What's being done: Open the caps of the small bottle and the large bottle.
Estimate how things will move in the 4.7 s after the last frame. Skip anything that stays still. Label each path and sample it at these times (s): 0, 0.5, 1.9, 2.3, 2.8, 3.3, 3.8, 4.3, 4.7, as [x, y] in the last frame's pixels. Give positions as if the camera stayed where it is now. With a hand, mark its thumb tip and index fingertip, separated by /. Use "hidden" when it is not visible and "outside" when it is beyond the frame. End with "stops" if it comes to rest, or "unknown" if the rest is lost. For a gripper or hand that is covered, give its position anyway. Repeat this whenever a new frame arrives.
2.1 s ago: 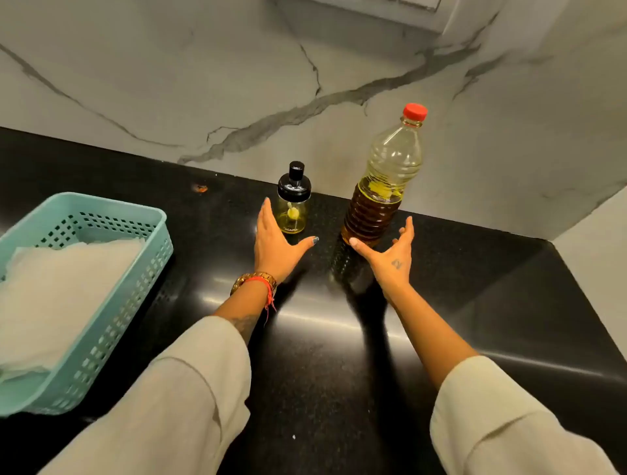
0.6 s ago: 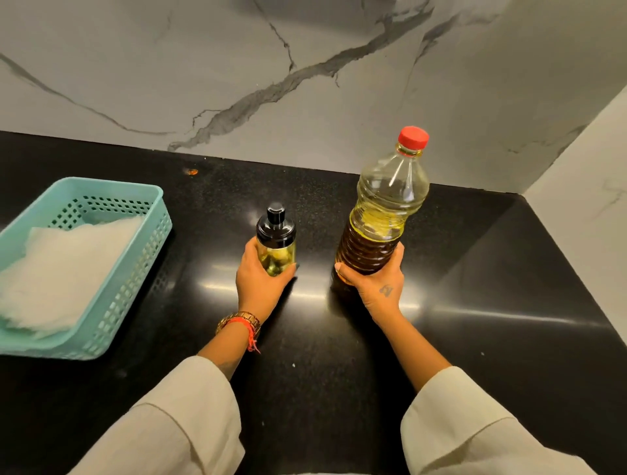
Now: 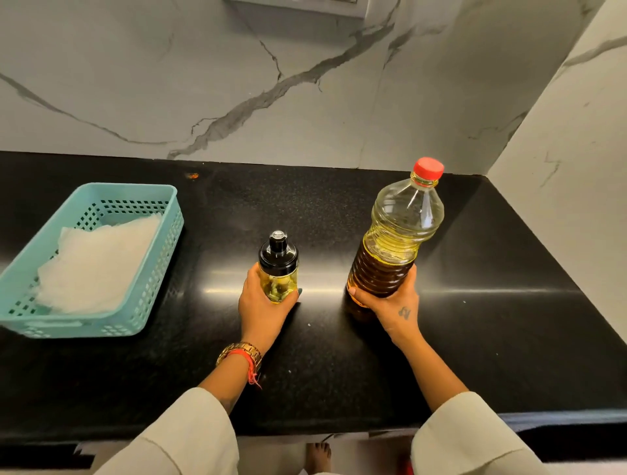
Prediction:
small glass bottle: [278, 281] [271, 289] [266, 293] [265, 293] [266, 293] [265, 292] [262, 293] [262, 293] [262, 286]
black nozzle cap: [278, 254] [270, 261] [264, 259] [263, 257] [262, 257] [261, 256] [259, 255] [260, 254] [269, 234]
left hand: [301, 290]/[271, 263] [293, 299]/[264, 266] [286, 301]/[265, 265] stops
right hand: [351, 290]/[394, 256] [365, 292]/[404, 268] [253, 282]/[262, 232] [239, 276]/[266, 227] [252, 282]/[266, 219] [245, 278]/[270, 213] [241, 286]/[265, 215] [241, 281]/[260, 224] [254, 256]/[268, 218]

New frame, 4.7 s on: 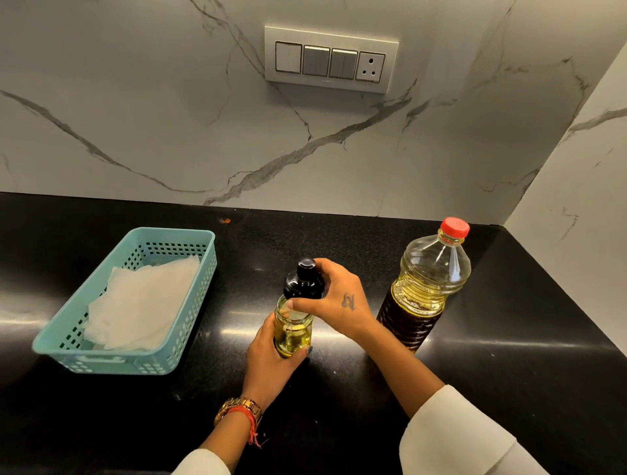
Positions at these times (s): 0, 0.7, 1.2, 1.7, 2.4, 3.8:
black nozzle cap: [305, 281] [335, 331] stops
left hand: [310, 349]/[289, 309] [308, 348]/[283, 311] [309, 329]/[263, 286] [416, 281]/[383, 222] [456, 275]/[427, 228] [453, 276]/[428, 230]
right hand: [287, 301]/[301, 265] [321, 348]/[333, 313] [339, 325]/[349, 277] [437, 198]/[464, 178] [439, 239]/[421, 207] [441, 229]/[436, 209]

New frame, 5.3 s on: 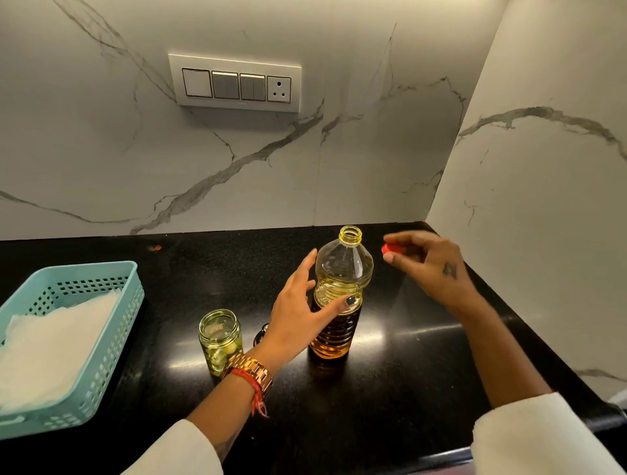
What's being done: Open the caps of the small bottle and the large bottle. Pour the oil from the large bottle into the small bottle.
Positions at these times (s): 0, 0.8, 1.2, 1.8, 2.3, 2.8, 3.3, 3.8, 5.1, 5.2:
small glass bottle: [221, 343] [221, 343] [221, 343] [222, 339] [216, 293] [218, 284] stops
large plastic oil bottle: [340, 295] [338, 294] [337, 294] [338, 289] [290, 241] [332, 220] [336, 205] [333, 200] stops
red bottle cap: [392, 250] [370, 340] stops
left hand: [350, 298]/[316, 246] [324, 321]/[297, 275] [243, 335]/[170, 294] [248, 353]/[218, 331] [241, 315]/[208, 279] [246, 306]/[214, 268] stops
right hand: [385, 257]/[384, 236] [353, 325]/[365, 280] [308, 305]/[355, 255] [313, 290]/[341, 260] [284, 272]/[295, 223] [297, 249]/[294, 198] [300, 238]/[285, 192] [297, 234]/[280, 191] stops

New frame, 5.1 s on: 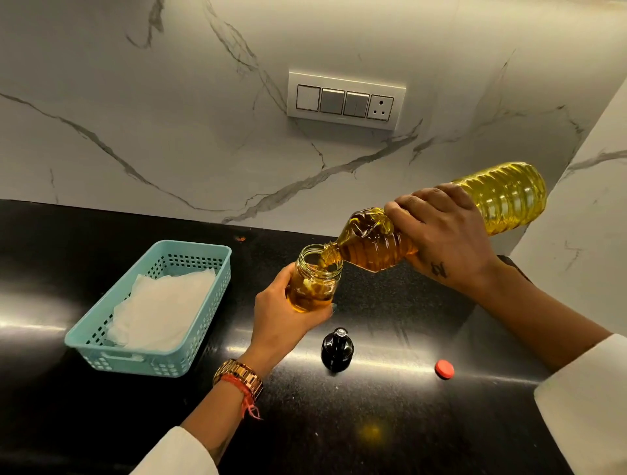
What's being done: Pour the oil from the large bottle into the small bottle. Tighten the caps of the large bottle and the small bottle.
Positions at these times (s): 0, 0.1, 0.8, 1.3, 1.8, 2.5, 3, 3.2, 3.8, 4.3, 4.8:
small glass bottle: [315, 280] [314, 280] [314, 280] [315, 277] [323, 278] [307, 328] [306, 331] stops
large plastic oil bottle: [439, 218] [439, 219] [438, 231] [425, 252] [407, 272] [420, 301] [420, 307] stops
red bottle cap: [444, 369] [444, 369] [444, 369] [444, 369] [444, 369] [444, 369] [444, 369] [444, 369] [444, 369] [446, 368] [446, 357]
left hand: [335, 305]/[313, 266] [335, 306]/[312, 266] [336, 308]/[311, 267] [337, 306]/[316, 266] [343, 310]/[326, 270] [326, 354]/[310, 316] [325, 357]/[308, 318] [324, 357]/[306, 319] [329, 323]/[291, 275] [450, 334]/[400, 267] [443, 328]/[417, 289]
right hand: [398, 245]/[392, 202] [398, 246]/[391, 202] [394, 252]/[395, 209] [389, 274]/[398, 226] [380, 286]/[397, 240] [394, 298]/[427, 269] [396, 306]/[427, 278] [400, 307]/[431, 279] [432, 331]/[458, 268] [438, 368]/[438, 344] [441, 359]/[436, 346]

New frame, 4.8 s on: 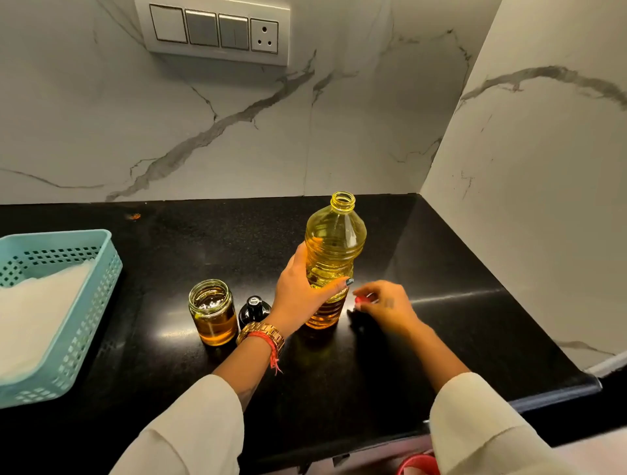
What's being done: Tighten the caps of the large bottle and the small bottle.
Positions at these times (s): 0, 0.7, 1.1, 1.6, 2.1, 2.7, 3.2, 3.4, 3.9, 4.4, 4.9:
large plastic oil bottle: [331, 262] [332, 266] [332, 266] [333, 267] [332, 267] [332, 267] [331, 267] [331, 267] [330, 266] [331, 262] [317, 229]
red bottle cap: [362, 301] [338, 198] [340, 196] [339, 195] [341, 196] [343, 195] [344, 194] [344, 196] [344, 196] [344, 196] [325, 166]
left hand: [349, 277]/[323, 242] [347, 280]/[322, 240] [347, 278]/[323, 239] [348, 280]/[323, 239] [346, 279]/[323, 239] [346, 279]/[323, 240] [346, 280]/[323, 241] [346, 279]/[323, 242] [350, 282]/[324, 236] [319, 280]/[309, 267] [307, 239]/[300, 234]
right hand: [357, 303]/[354, 292] [335, 206]/[322, 189] [333, 205]/[324, 188] [332, 207]/[334, 187] [341, 215]/[333, 165] [337, 206]/[330, 172] [324, 202]/[342, 187] [339, 201]/[325, 175] [353, 219]/[357, 181] [316, 313]/[339, 271] [302, 276]/[323, 241]

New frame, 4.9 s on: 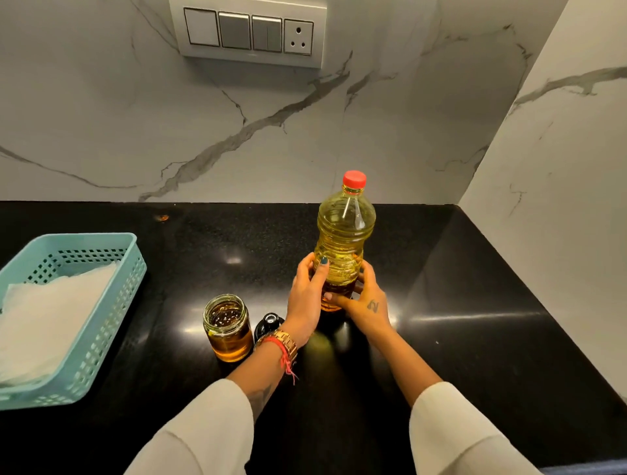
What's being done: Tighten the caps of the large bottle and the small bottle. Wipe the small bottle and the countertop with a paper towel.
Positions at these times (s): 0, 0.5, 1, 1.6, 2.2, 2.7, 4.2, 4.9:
small glass bottle: [228, 329] [228, 329] [228, 329] [227, 325] [225, 330] [224, 336] [214, 338] [156, 359]
black nozzle cap: [269, 328] [269, 328] [269, 328] [269, 330] [223, 308] [213, 309] [212, 312] [166, 328]
large plastic oil bottle: [342, 247] [336, 232] [329, 236] stops
red bottle cap: [355, 179] [349, 168] [346, 167] [346, 167] [346, 167] [346, 167] [346, 167] hidden
left hand: [330, 258]/[323, 250] [331, 248]/[312, 237] [256, 313]/[221, 275] [256, 338]/[218, 303] [253, 339]/[222, 308] [252, 345]/[227, 311] [247, 346]/[222, 307] [45, 275]/[10, 247]
right hand: [323, 295]/[348, 258] [320, 282]/[355, 245] [270, 323]/[302, 283] [256, 351]/[267, 317] [224, 336]/[198, 296] [191, 338]/[222, 295] [210, 339]/[210, 294] [74, 210]/[95, 177]

